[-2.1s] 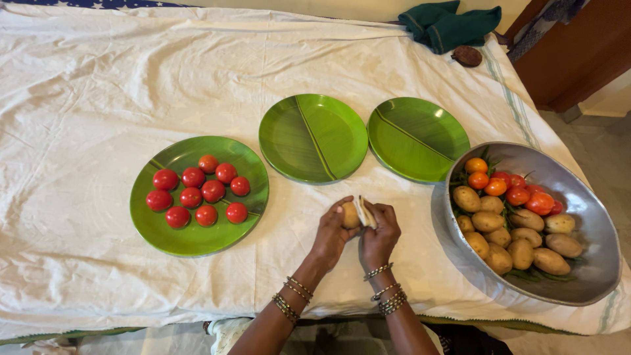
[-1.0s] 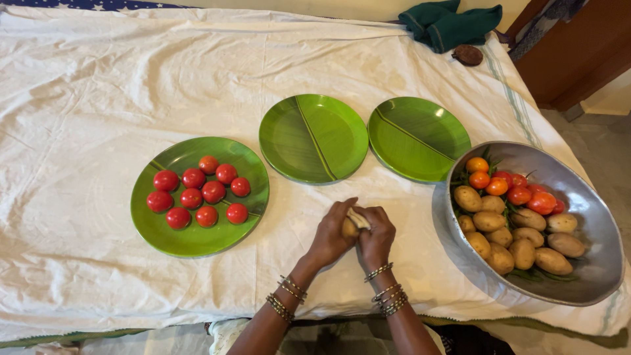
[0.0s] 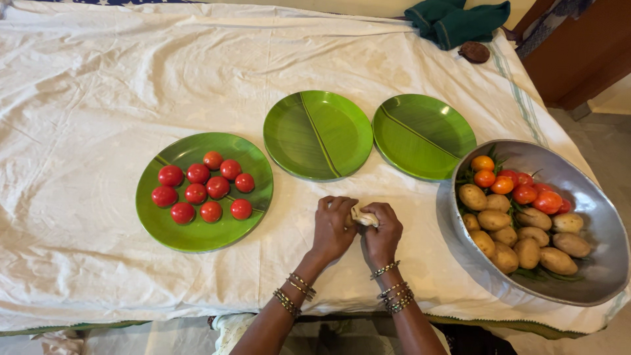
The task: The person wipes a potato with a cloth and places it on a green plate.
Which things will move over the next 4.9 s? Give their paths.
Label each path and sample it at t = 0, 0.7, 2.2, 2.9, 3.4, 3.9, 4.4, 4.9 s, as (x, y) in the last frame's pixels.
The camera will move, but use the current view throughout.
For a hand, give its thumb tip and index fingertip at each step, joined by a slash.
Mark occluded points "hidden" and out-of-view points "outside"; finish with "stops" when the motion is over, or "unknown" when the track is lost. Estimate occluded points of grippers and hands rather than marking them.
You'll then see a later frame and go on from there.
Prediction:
light brown potato: (349, 219) (355, 216) (349, 216) (339, 210) (339, 211) (348, 217) stops
small white wiping cloth: (366, 218) (378, 212) (369, 210) (365, 213) (362, 206) (373, 208) (361, 207) (367, 205)
left hand: (355, 227)/(355, 200) (354, 231)/(357, 196) (351, 228)/(345, 190) (353, 204)/(353, 199) (351, 206)/(347, 195) (363, 217)/(352, 198) (356, 209)/(346, 202) (357, 214)/(348, 206)
right hand: (375, 224)/(368, 211) (376, 220)/(373, 212) (373, 216)/(371, 203) (397, 210)/(376, 192) (379, 211)/(375, 200) (380, 210)/(376, 203) (389, 205)/(374, 199) (363, 213)/(362, 206)

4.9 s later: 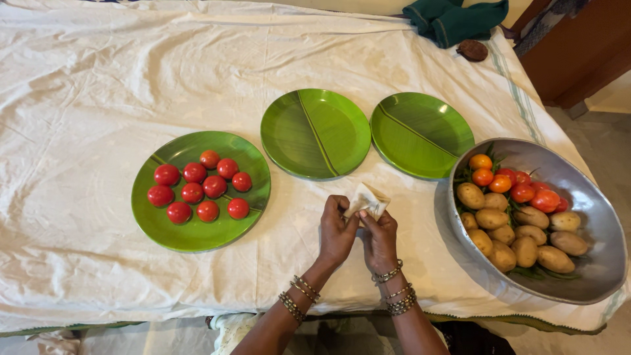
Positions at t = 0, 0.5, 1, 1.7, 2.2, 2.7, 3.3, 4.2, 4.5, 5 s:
light brown potato: (344, 216) (349, 216) (343, 200) (341, 195) (348, 201) (355, 208) (353, 204) (338, 197) (345, 202) (354, 206)
small white wiping cloth: (367, 204) (385, 202) (361, 205) (350, 206) (357, 205) (367, 204) (363, 204) (348, 209) (360, 206) (367, 205)
left hand: (357, 214)/(348, 205) (354, 227)/(347, 201) (344, 203)/(345, 190) (338, 199)/(341, 187) (345, 204)/(347, 189) (349, 206)/(354, 193) (352, 206)/(351, 191) (334, 197)/(335, 185) (349, 202)/(344, 187) (357, 207)/(354, 194)
right hand: (363, 212)/(362, 206) (378, 209)/(382, 202) (362, 217)/(361, 202) (358, 223)/(355, 203) (360, 219)/(360, 200) (370, 219)/(368, 197) (366, 218)/(364, 199) (356, 224)/(354, 201) (362, 222)/(363, 198) (365, 218)/(368, 197)

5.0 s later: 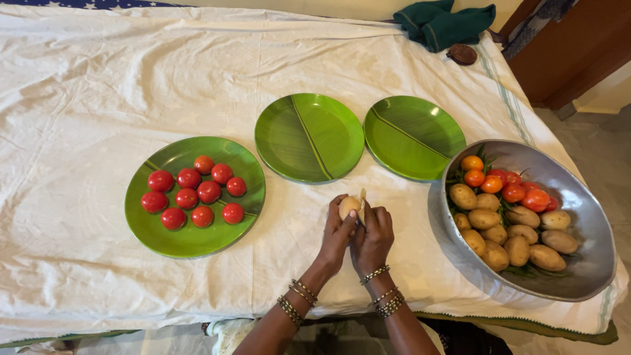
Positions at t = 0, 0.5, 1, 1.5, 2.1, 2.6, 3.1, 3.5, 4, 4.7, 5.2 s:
light brown potato: (349, 208) (349, 208) (340, 203) (336, 201) (335, 200) (336, 202) (340, 200) (350, 206) (347, 207) (350, 212) (345, 203)
small white wiping cloth: (362, 207) (360, 211) (348, 219) (344, 213) (343, 211) (346, 212) (353, 213) (362, 209) (357, 215) (363, 209) (354, 212)
left hand: (352, 209)/(349, 197) (341, 206)/(350, 200) (338, 206)/(336, 191) (328, 200)/(337, 194) (332, 201)/(332, 187) (332, 201)/(334, 189) (349, 204)/(337, 186) (353, 207)/(350, 198) (347, 205)/(347, 202) (339, 203)/(350, 207) (343, 205)/(342, 189)
right hand: (360, 220)/(363, 200) (359, 222)/(362, 201) (352, 226)/(352, 206) (349, 227)/(349, 206) (348, 225)/(350, 202) (348, 225)/(351, 203) (353, 224)/(355, 204) (360, 222)/(360, 204) (355, 223)/(357, 210) (361, 224)/(364, 202) (355, 223)/(358, 203)

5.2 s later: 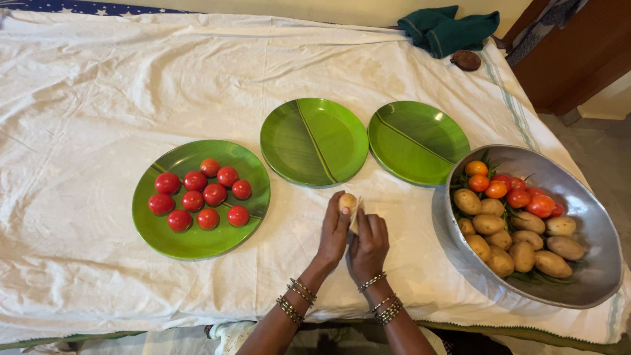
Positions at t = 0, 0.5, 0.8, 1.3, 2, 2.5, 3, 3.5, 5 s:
light brown potato: (347, 205) (359, 211) (347, 205) (356, 207) (347, 203) (356, 209) stops
small white wiping cloth: (356, 215) (369, 211) (357, 215) (369, 211) (359, 214) (368, 215) (360, 217) (359, 216) (363, 211)
left hand: (345, 207)/(345, 192) (354, 213)/(358, 196) (340, 205)/(345, 191) (358, 213)/(356, 196) (341, 205)/(346, 193) (345, 207)/(353, 197) (341, 204)/(340, 190) (341, 205)/(345, 192) (350, 207)/(350, 202)
right hand: (357, 225)/(360, 206) (371, 225)/(369, 214) (362, 229)/(360, 209) (370, 227)/(370, 203) (364, 231)/(364, 205) (373, 229)/(372, 206) (363, 232)/(361, 213) (363, 230)/(362, 211) (361, 225)/(366, 203)

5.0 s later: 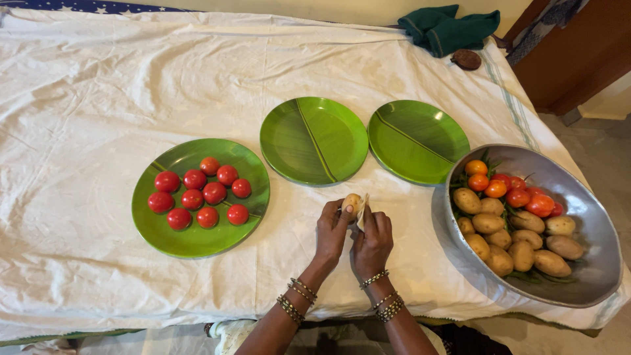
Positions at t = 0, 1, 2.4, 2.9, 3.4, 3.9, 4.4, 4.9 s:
left hand: (349, 207)/(349, 202) (346, 204)/(348, 195) (354, 213)/(359, 203) (356, 215)/(364, 205) (359, 213)/(357, 199) stops
right hand: (360, 225)/(366, 202) (361, 225)/(363, 202) (371, 225)/(372, 199) (375, 228)/(375, 199) (373, 225)/(373, 200) (362, 222)/(368, 201) (360, 224)/(364, 201) (374, 225)/(372, 200)

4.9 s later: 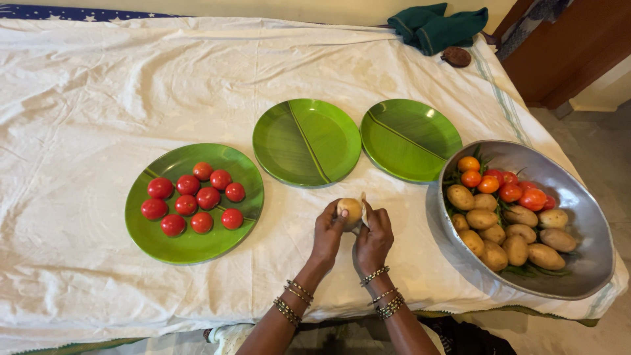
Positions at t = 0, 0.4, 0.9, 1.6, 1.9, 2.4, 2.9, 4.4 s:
light brown potato: (348, 212) (353, 213) (343, 207) (349, 211) (332, 201) (334, 205) (321, 201) (335, 213)
small white wiping cloth: (363, 212) (367, 212) (355, 213) (363, 215) (342, 220) (353, 212) (333, 224) (342, 214)
left hand: (347, 211)/(348, 201) (349, 213)/(348, 204) (348, 216)/(334, 208) (344, 211)/(341, 192) (327, 205)/(326, 187) (332, 205)/(328, 192) (316, 198)/(314, 189) (323, 203)/(338, 201)
right hand: (368, 225)/(365, 200) (369, 225)/(367, 201) (358, 227)/(358, 205) (362, 223)/(360, 212) (347, 229)/(344, 210) (357, 226)/(357, 201) (347, 233)/(339, 213) (352, 226)/(342, 206)

